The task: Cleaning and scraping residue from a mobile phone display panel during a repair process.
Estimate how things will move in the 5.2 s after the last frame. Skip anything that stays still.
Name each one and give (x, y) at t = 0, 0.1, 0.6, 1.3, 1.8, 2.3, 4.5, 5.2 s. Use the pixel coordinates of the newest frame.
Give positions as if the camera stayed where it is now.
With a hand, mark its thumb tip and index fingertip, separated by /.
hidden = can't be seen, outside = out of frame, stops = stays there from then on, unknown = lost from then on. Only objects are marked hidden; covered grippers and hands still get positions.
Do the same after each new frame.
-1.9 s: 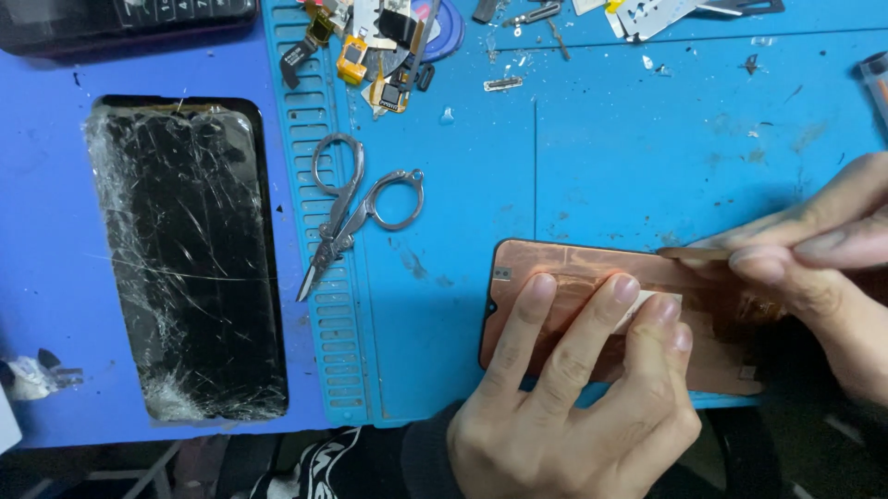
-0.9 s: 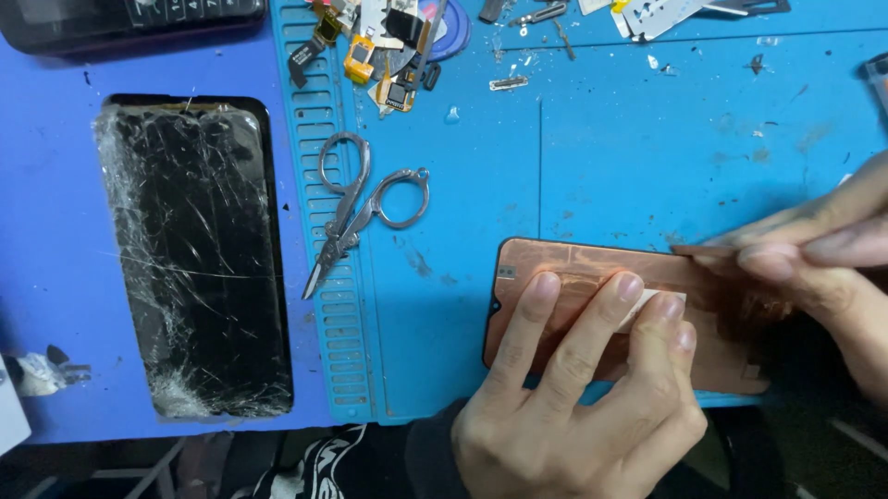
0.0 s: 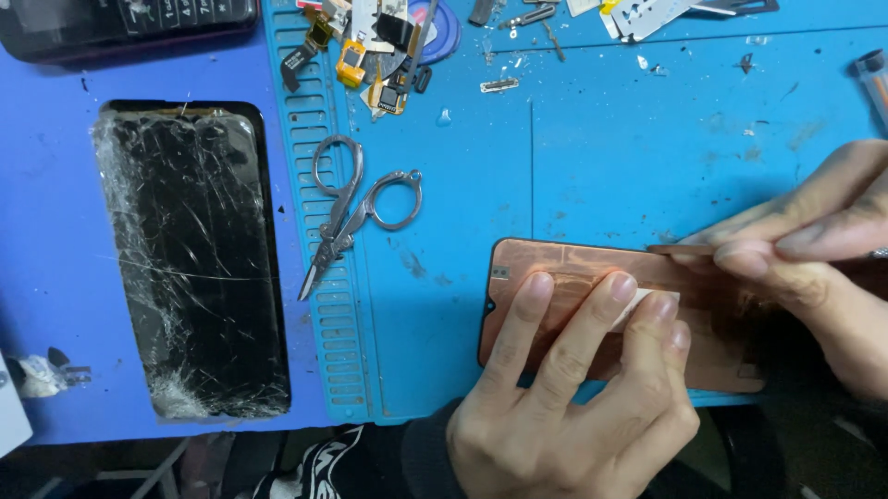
copper-backed phone display panel: (634, 316) (635, 317) (639, 318) (635, 312) (632, 313) (634, 314) (629, 462) (643, 315)
metal scraper knife: (798, 252) (806, 255) (814, 255) (799, 246) (814, 249) hidden (765, 405) (803, 238)
left hand: (642, 352)/(640, 361) (640, 356)/(640, 362) (641, 357)/(643, 357) (640, 346)/(644, 354) (643, 344)/(642, 355) (640, 349)/(649, 353) (632, 480)/(642, 467) (659, 344)/(646, 340)
right hand: (765, 246)/(792, 245) (762, 247)/(781, 252) (758, 250)/(740, 267) (754, 246)/(738, 245) (776, 246)/(787, 241) unknown

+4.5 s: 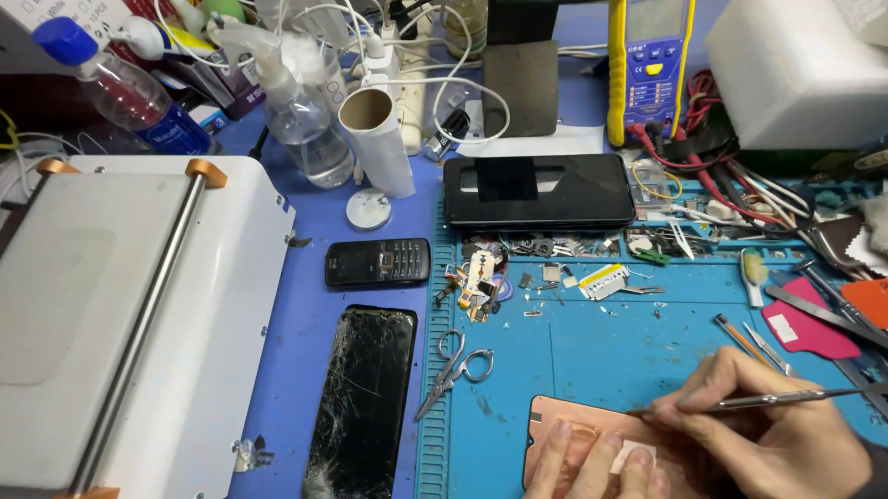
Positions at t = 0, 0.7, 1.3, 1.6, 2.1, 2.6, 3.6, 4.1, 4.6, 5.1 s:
copper-backed phone display panel: (631, 460) (650, 315) (645, 323) stops
metal scraper knife: (763, 401) (800, 237) (800, 256) (796, 257) (804, 233) (811, 258) (793, 263) (790, 256) (797, 258) (797, 252)
left hand: (634, 478)/(645, 465) (666, 343)/(653, 340) (653, 353)/(653, 354) (655, 354)/(650, 363) (657, 357)/(653, 360) (655, 354)/(651, 362) (656, 359)/(650, 379) (652, 352)/(649, 368) stops
right hand: (669, 411)/(688, 403) (738, 250)/(722, 265) (742, 254)/(700, 257) (744, 253)/(711, 256) (756, 263)/(755, 263) (790, 249)/(785, 251) (748, 252)/(744, 258) (743, 254)/(739, 254) (754, 258)/(733, 267) (746, 261)/(717, 263)

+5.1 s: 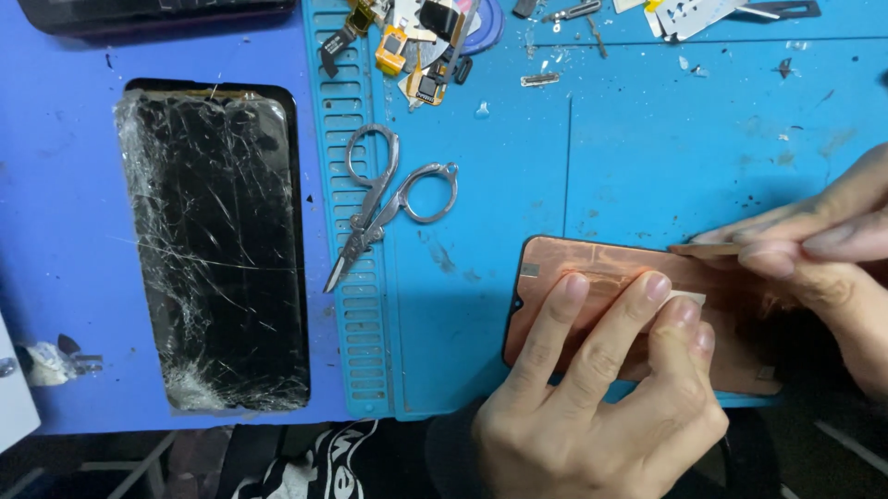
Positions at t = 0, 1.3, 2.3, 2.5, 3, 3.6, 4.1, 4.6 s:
metal scraper knife: (813, 249) (800, 239) (802, 234) (813, 240) (817, 238) (814, 253) (806, 253) (804, 253)
right hand: (760, 257)/(730, 259) (739, 241)/(726, 260) (750, 238)/(731, 246) (753, 240)/(734, 255) (767, 246)/(774, 263) (769, 246)/(787, 260) (771, 257)/(785, 265) (778, 254)/(793, 249)

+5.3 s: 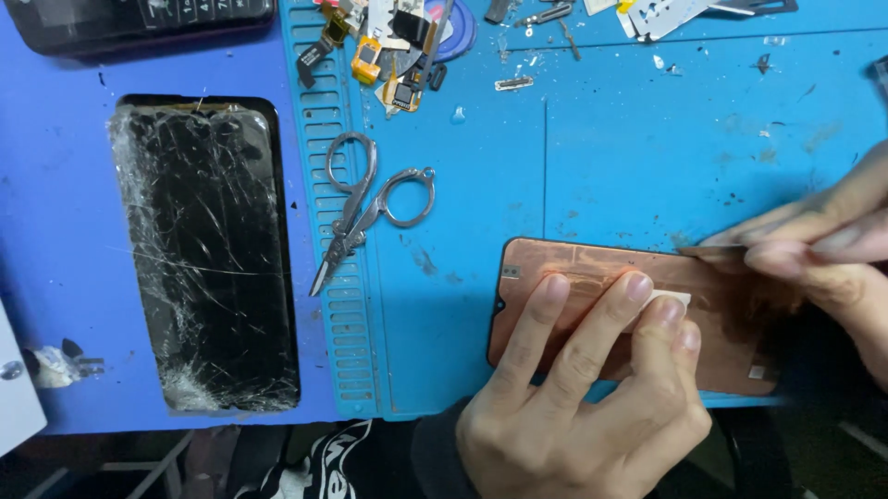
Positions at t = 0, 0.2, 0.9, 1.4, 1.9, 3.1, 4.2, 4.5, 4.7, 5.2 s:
copper-backed phone display panel: (645, 316) (644, 318) (639, 313) (641, 315) (641, 317) (643, 317) (659, 321) (708, 313) (730, 318) (721, 317)
metal scraper knife: (816, 252) (816, 256) (808, 250) (800, 247) (761, 234) (768, 237) (821, 223) (833, 220) (831, 234) (815, 239)
left hand: (651, 345)/(648, 363) (651, 349)/(645, 366) (646, 349)/(639, 361) (645, 350)/(641, 362) (649, 367)/(643, 369) (641, 373)/(640, 369) (647, 378)/(647, 364) (711, 389)/(732, 324) (718, 396)/(759, 333) (684, 362)/(684, 339)
right hand: (766, 254)/(780, 246) (765, 250)/(779, 242) (770, 253)/(779, 251) (753, 244)/(765, 252) (690, 239)/(697, 247) (706, 235)/(716, 257) unknown

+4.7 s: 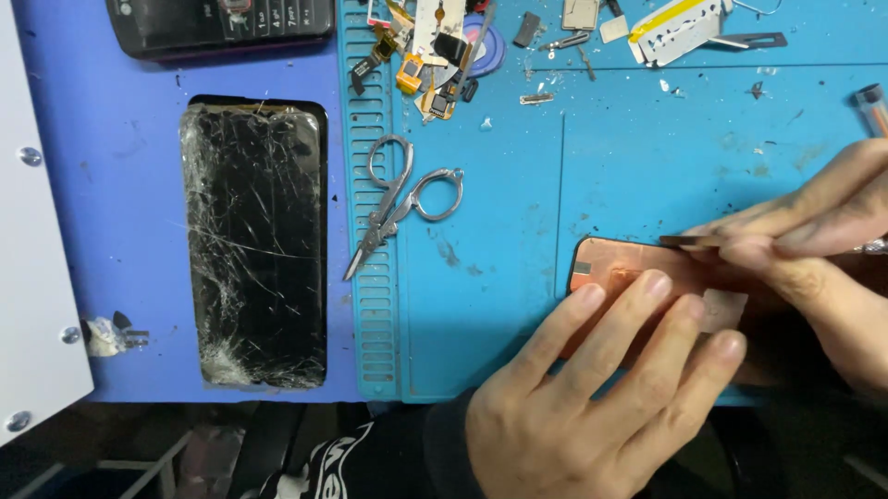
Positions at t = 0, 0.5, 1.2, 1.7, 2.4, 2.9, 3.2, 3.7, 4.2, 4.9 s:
copper-backed phone display panel: (703, 313) (698, 315) (698, 317) (699, 318) (692, 310) (695, 311) (711, 315) (736, 314) (734, 310) (679, 282)
metal scraper knife: (805, 244) (788, 247) (768, 241) (773, 241) (715, 224) (832, 238) (880, 279) outside outside (744, 245)
left hand: (689, 383)/(726, 324) (661, 355)/(661, 333) (651, 361)/(644, 342) (650, 360)/(649, 339) (661, 364)/(653, 340) (650, 352)/(682, 311) (687, 447)/(677, 300) (678, 394)/(613, 268) (692, 370)/(550, 220) (623, 324)/(622, 276)
right hand: (742, 240)/(727, 249) (751, 241)/(760, 268) (722, 239)/(730, 256) (730, 247)/(717, 257) (678, 230)/(704, 210) (763, 243)/(755, 246) (802, 247)/(865, 257) (850, 240)/outside (811, 251)/(884, 262) (679, 239)/(704, 238)

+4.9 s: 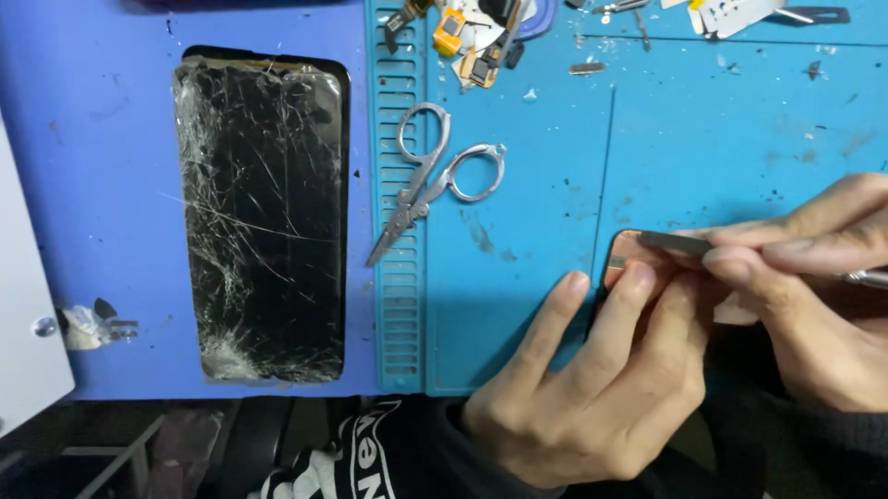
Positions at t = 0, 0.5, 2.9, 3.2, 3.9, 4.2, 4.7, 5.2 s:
copper-backed phone display panel: (740, 308) (734, 316) (759, 314) (767, 315) (778, 318) (787, 321) (787, 314) (792, 315)
metal scraper knife: (805, 266) (797, 263) (826, 254) (833, 254) (852, 255) (872, 259) (887, 259) outside
left hand: (672, 347)/(673, 295) (652, 339)/(661, 314) (675, 340)/(676, 334) (681, 331)/(678, 333) (687, 340)/(695, 333) (692, 342)/(703, 331) (697, 341)/(726, 319) (710, 337)/(726, 312)
right hand: (727, 251)/(759, 255) (757, 270)/(712, 275) (845, 215)/(781, 221) unknown

